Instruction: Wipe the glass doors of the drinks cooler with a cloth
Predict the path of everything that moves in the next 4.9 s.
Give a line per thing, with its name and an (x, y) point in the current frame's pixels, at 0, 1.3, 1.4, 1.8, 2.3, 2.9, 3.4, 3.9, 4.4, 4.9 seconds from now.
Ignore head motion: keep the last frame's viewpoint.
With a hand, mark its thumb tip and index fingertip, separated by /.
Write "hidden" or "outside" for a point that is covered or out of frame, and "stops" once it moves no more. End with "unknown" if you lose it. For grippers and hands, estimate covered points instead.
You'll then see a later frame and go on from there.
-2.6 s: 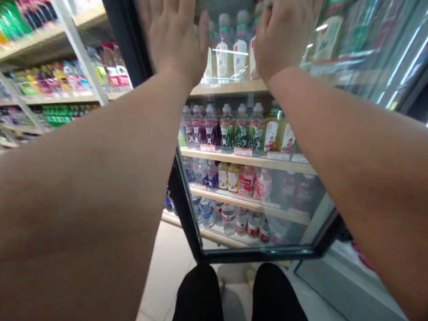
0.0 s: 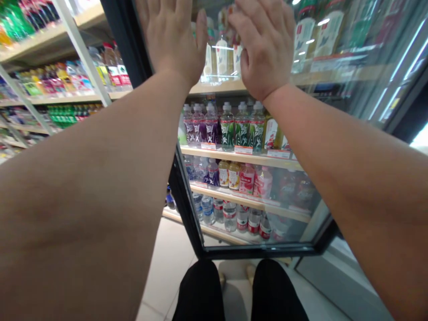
white and brown patterned cloth: (246, 21) hidden hidden hidden (251, 13) (274, 4) (255, 12) (231, 23) (223, 31) (209, 45)
left hand: (201, 13)/outside (203, 15)/outside (200, 15)/outside (194, 18)/outside (190, 35)/outside (193, 21)/outside (191, 50)/outside (231, 91)/(243, 43) (223, 63)/(234, 47) (214, 70)/(228, 37)
right hand: (246, 43)/(230, 12) (233, 16)/(228, 4) unknown

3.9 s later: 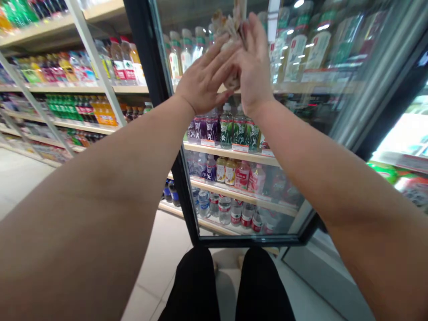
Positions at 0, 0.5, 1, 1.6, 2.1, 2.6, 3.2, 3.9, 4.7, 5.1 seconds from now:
white and brown patterned cloth: (233, 43) (226, 48) (213, 58) (220, 51) (225, 76) (223, 101) (202, 55) (235, 105) (214, 78) (220, 65)
left hand: (230, 97)/(243, 58) (225, 75)/(234, 61) (217, 79)/(230, 52) (228, 80)/(237, 55) (231, 98)/(236, 73) (223, 111)/(233, 104) (207, 82)/(217, 62) (231, 114)/(244, 105) (212, 93)/(223, 66) (218, 88)/(227, 54)
right hand: (228, 59)/(218, 6) (280, 79)/(286, 45) (283, 90)/(289, 50) (283, 88)/(283, 51) stops

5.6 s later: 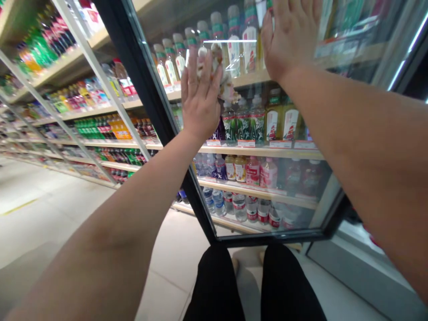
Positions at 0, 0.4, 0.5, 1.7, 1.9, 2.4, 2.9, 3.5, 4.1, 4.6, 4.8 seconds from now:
white and brown patterned cloth: (211, 71) (219, 67) (232, 80) (229, 78) (203, 33) (199, 25) (222, 34) (239, 45) (253, 39) (256, 17) (257, 8)
left hand: (218, 101)/(228, 66) (215, 82)/(230, 54) (223, 88)/(240, 66) (220, 91)/(238, 71) (206, 66)/(220, 35) (206, 55)/(214, 17) (220, 60)/(234, 21) (235, 71)/(240, 4) (196, 47)/outside (206, 54)/outside (204, 56)/(198, 1)
right hand: (268, 28)/outside (280, 39)/outside (279, 39)/outside (281, 45)/outside (282, 45)/outside (280, 42)/outside (276, 43)/outside (248, 48)/(237, 13) (250, 67)/(240, 36) unknown

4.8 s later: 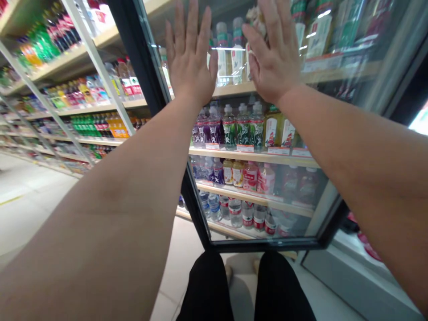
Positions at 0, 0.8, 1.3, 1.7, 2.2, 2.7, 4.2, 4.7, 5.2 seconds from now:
white and brown patterned cloth: (262, 21) (261, 37) (277, 34) (254, 56) (273, 35) (259, 16) (256, 46) (247, 59) (240, 63)
left hand: (209, 62)/(207, 11) (210, 54)/(206, 11) (205, 70)/(197, 27) (205, 69)/(198, 28) (210, 71)/(203, 25) (214, 69)/(210, 22) (205, 72)/(202, 28) (206, 69)/(204, 27) (209, 72)/(201, 28)
right hand: (253, 53)/(246, 20) (261, 66)/(250, 26) (271, 54)/(267, 22) (255, 79)/(241, 52) (270, 63)/(257, 23) (261, 51)/(254, 6) (256, 61)/(244, 35) (245, 81)/(236, 53) (245, 88)/(232, 61)

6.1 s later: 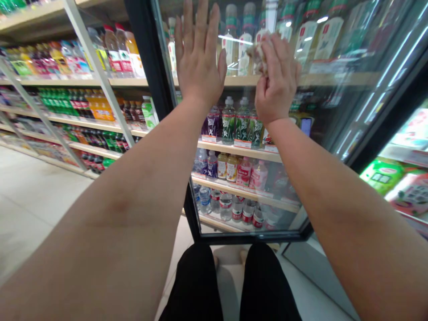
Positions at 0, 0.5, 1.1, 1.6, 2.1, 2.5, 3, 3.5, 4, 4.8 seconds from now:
white and brown patterned cloth: (265, 54) (262, 55) (269, 55) (264, 63) (257, 62) (251, 53) (265, 48) (256, 61) (248, 73) (246, 81)
left hand: (215, 57)/(214, 6) (216, 57)/(217, 7) (216, 59)/(214, 9) (215, 59)/(213, 11) (226, 99)/(226, 54) (224, 100)/(225, 54) (221, 100)/(222, 59) (213, 98)/(217, 63) (211, 99)/(216, 64) (209, 91)/(209, 64)
right hand: (262, 80)/(253, 46) (262, 82)/(253, 49) (265, 81)/(256, 49) (257, 84)/(253, 51) (253, 89)/(242, 59) (253, 75)/(238, 48) (265, 64)/(263, 32) (265, 73)/(264, 47) (255, 87)/(247, 53) (253, 96)/(242, 68)

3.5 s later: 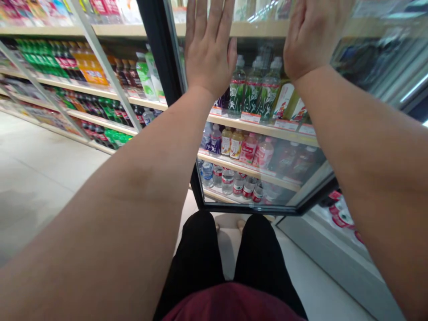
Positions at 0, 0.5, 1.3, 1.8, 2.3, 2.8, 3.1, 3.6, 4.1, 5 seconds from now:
white and brown patterned cloth: outside (271, 10) (266, 25) (270, 22) (275, 19) (276, 20) (267, 35) outside outside outside
left hand: (222, 51)/outside (219, 51)/outside (217, 40)/outside (214, 45)/outside (219, 46)/outside (223, 44)/outside (228, 45)/outside (228, 52)/outside (227, 51)/outside (230, 56)/outside
right hand: (294, 12)/outside (277, 35)/outside (273, 49)/(264, 1) (288, 35)/outside (277, 46)/(270, 6) (274, 53)/(262, 16) (268, 61)/(253, 26) (284, 21)/outside (297, 14)/outside (289, 34)/outside

